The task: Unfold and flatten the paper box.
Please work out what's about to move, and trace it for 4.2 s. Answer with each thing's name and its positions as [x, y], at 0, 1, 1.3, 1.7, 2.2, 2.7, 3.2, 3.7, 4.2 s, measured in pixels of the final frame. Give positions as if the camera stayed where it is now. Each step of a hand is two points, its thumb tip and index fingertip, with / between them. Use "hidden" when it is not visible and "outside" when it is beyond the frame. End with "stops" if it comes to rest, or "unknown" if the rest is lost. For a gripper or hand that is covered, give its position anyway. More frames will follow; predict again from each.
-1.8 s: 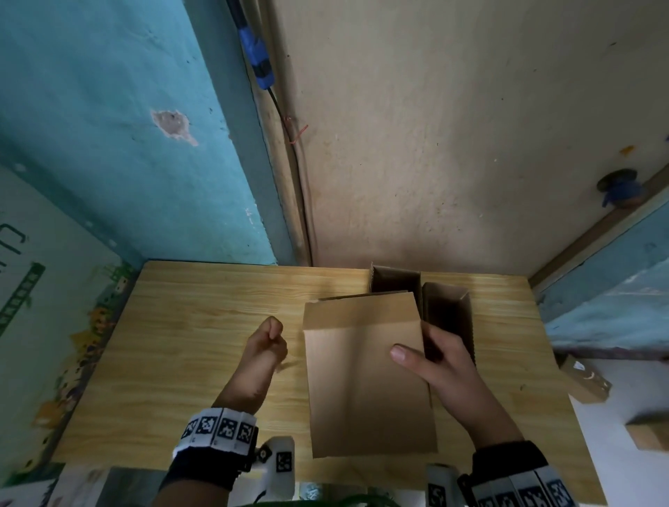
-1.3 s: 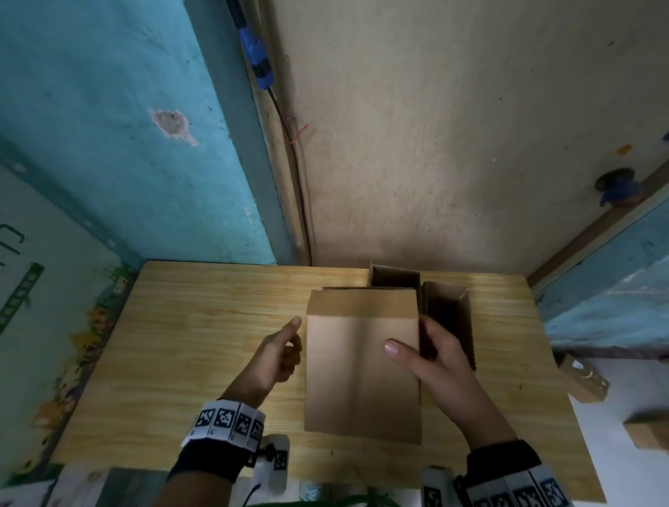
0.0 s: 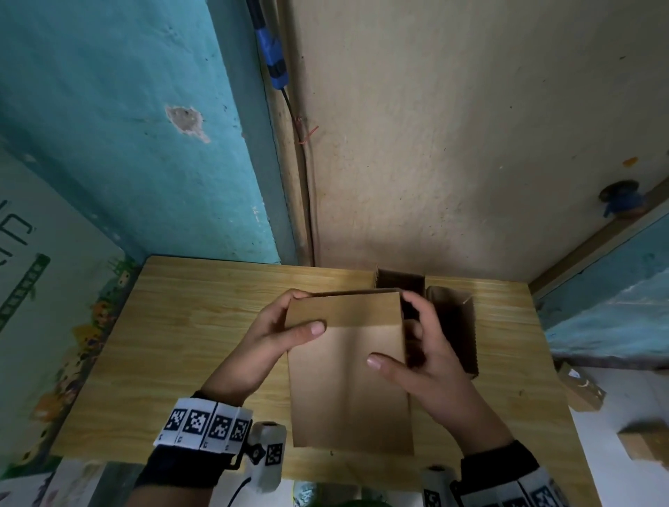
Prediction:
plain brown cardboard box: [349, 371] [345, 404] [348, 407] [348, 397] [348, 395] [361, 399] [363, 386] [366, 370] [371, 375]
left hand: [319, 327]/[322, 305] [338, 402]/[353, 345] [334, 393]/[342, 335] [330, 384]/[306, 320] [328, 370]/[322, 321] [336, 381]/[303, 330] [344, 369]/[342, 325] [338, 348]/[334, 319] [339, 349]/[340, 318]
right hand: [372, 362]/[403, 291] [373, 437]/[354, 355] [377, 431]/[387, 336] [375, 423]/[401, 339] [395, 378]/[427, 295] [406, 363]/[410, 315] [398, 355]/[412, 323] [410, 342]/[409, 318] [414, 328]/[418, 315]

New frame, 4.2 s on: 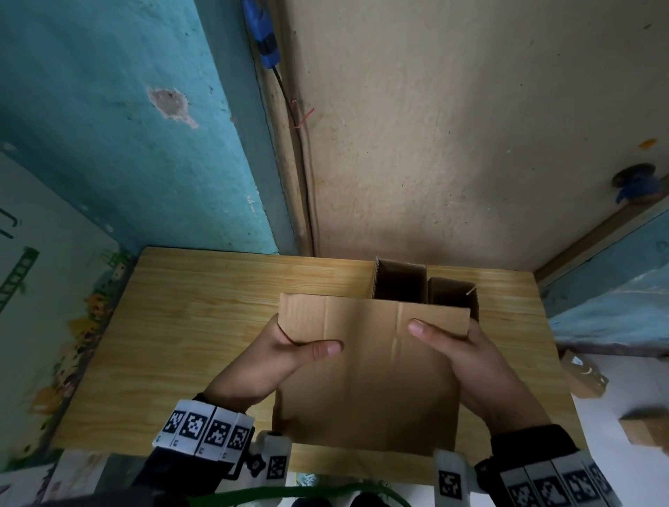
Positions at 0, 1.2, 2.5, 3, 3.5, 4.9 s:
plain brown cardboard box: [370, 373] [350, 327] [370, 319] [367, 327] [358, 333] [212, 325]
left hand: [336, 347]/[337, 314] [288, 297]/[300, 304] [306, 303]/[324, 319] [308, 330]/[328, 342] [310, 357]/[317, 359] [193, 363]/[177, 329]
right hand: [416, 325]/[419, 310] [415, 345]/[413, 318] [430, 291]/[407, 323] [418, 306]/[397, 314] [407, 312]/[393, 322] [243, 363]/[256, 317]

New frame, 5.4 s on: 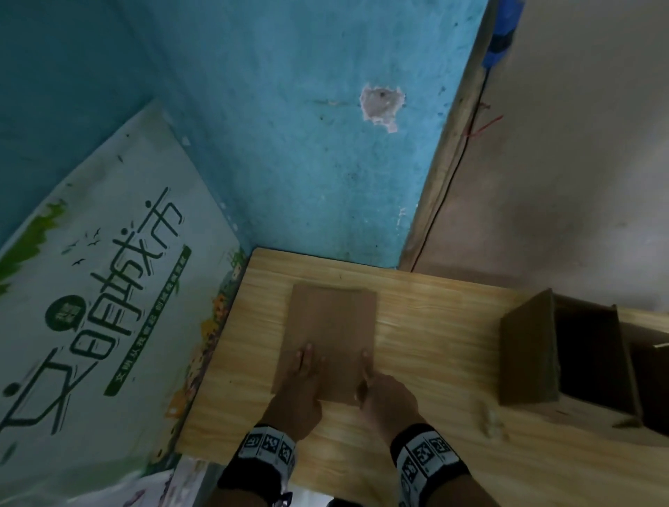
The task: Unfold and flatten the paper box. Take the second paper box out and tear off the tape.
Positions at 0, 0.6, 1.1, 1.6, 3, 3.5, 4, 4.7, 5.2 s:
plain brown cardboard box: [327, 342] [309, 327] [325, 323] stops
cardboard box with scuffed flap: [570, 361] [570, 361] [570, 361] [558, 354] [546, 336] [546, 339] [554, 316] [549, 326] [547, 330]
left hand: [311, 394]/[322, 350] [312, 363]/[306, 343] [424, 353]/[408, 325] [594, 346]/[561, 308] [524, 334]/[533, 337] [536, 291]/[568, 277] outside outside outside
right hand: [358, 384]/[366, 341] [385, 387]/[408, 342] [528, 360]/[535, 323] [664, 365]/[662, 337] outside/[649, 325] [638, 382]/outside [601, 388]/outside [607, 412]/outside [600, 411]/outside

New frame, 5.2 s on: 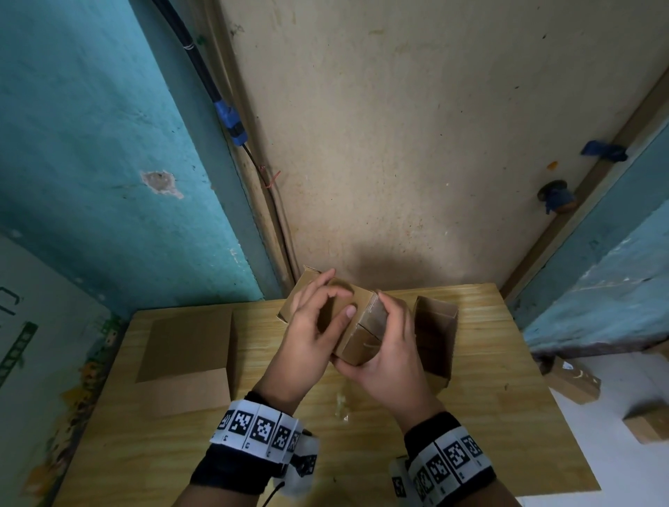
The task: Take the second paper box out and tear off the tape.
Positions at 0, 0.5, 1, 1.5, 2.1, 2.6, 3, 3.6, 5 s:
cardboard box with scuffed flap: [337, 316] [342, 315] [344, 311] [348, 315] [348, 315] [349, 304] [347, 305] [346, 308] [356, 351]
left hand: [352, 308]/[355, 299] [349, 306]/[353, 300] [355, 299]/[361, 291] [356, 311]/[363, 306] [360, 307]/[364, 312] [358, 307]/[368, 286] [351, 299]/[356, 296] [347, 309]/[364, 290] [328, 301]/[318, 307]
right hand: [333, 360]/[376, 294] [330, 362]/[376, 293] [340, 357]/[383, 289] [341, 357]/[384, 293] [339, 356]/[383, 297] [343, 346]/[385, 285] [336, 345]/[377, 283] [338, 349]/[378, 285] [325, 325]/[355, 290]

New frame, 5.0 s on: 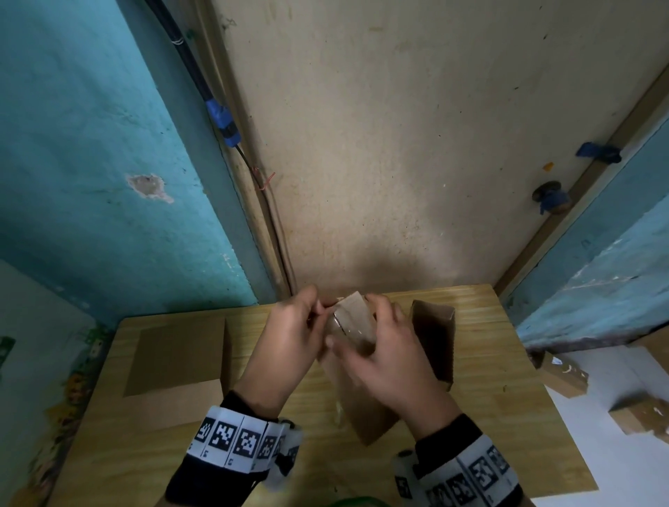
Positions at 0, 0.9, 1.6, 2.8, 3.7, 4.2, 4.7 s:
cardboard box with scuffed flap: [361, 364] [358, 340] [384, 318] [394, 310] [388, 321] [400, 318] [408, 318]
clear packing tape: [349, 319] [345, 354] [355, 370] [323, 304] hidden hidden hidden
left hand: [331, 312]/[321, 319] [326, 342]/[334, 342] [354, 390]/[366, 366] [344, 346]/[339, 310] [285, 344]/[282, 324] [368, 357]/[360, 334] [374, 347]/[371, 324]
right hand: [329, 338]/[357, 298] [361, 329]/[399, 270] [407, 292]/[446, 270] [443, 289]/[406, 293] [435, 298]/[400, 302] [455, 303]/[410, 301] [463, 305]/[411, 298]

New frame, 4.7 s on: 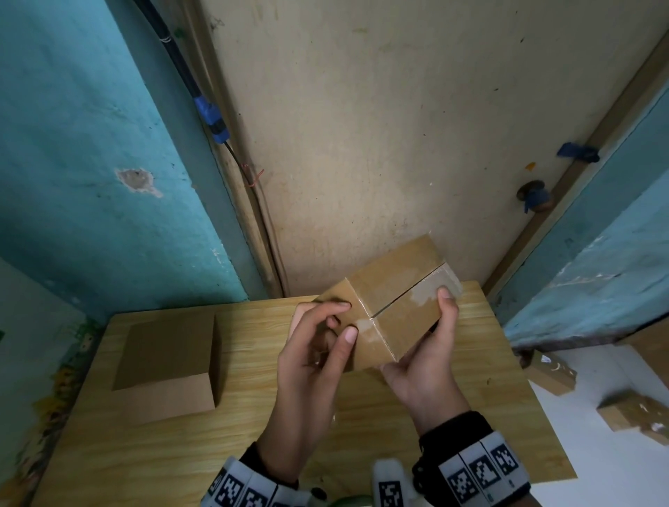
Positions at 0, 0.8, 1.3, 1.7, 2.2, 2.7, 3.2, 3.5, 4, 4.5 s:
cardboard box with scuffed flap: [387, 305] [398, 294] [395, 282] [398, 285] [415, 276] [413, 295] [406, 307] [395, 313] [387, 313] [382, 317]
clear packing tape: hidden hidden hidden hidden [348, 294] [384, 296] [379, 298] [366, 300] [346, 323] [337, 337]
left hand: [351, 331]/[348, 309] [353, 315]/[353, 292] [336, 306]/[344, 284] [342, 312]/[345, 295] [353, 308]/[352, 287] [353, 325]/[355, 327] [349, 329]/[345, 319] [338, 335]/[351, 326] [359, 349]/[333, 362] [348, 361]/[336, 376]
right hand: [441, 294]/[393, 289] [445, 286]/[401, 280] [438, 276]/[400, 269] [442, 280]/[404, 266] [450, 286]/[463, 271] [439, 290]/[465, 276] [431, 301]/[465, 286] [409, 306]/[471, 280] [405, 307]/[449, 279] [397, 306]/[429, 276]

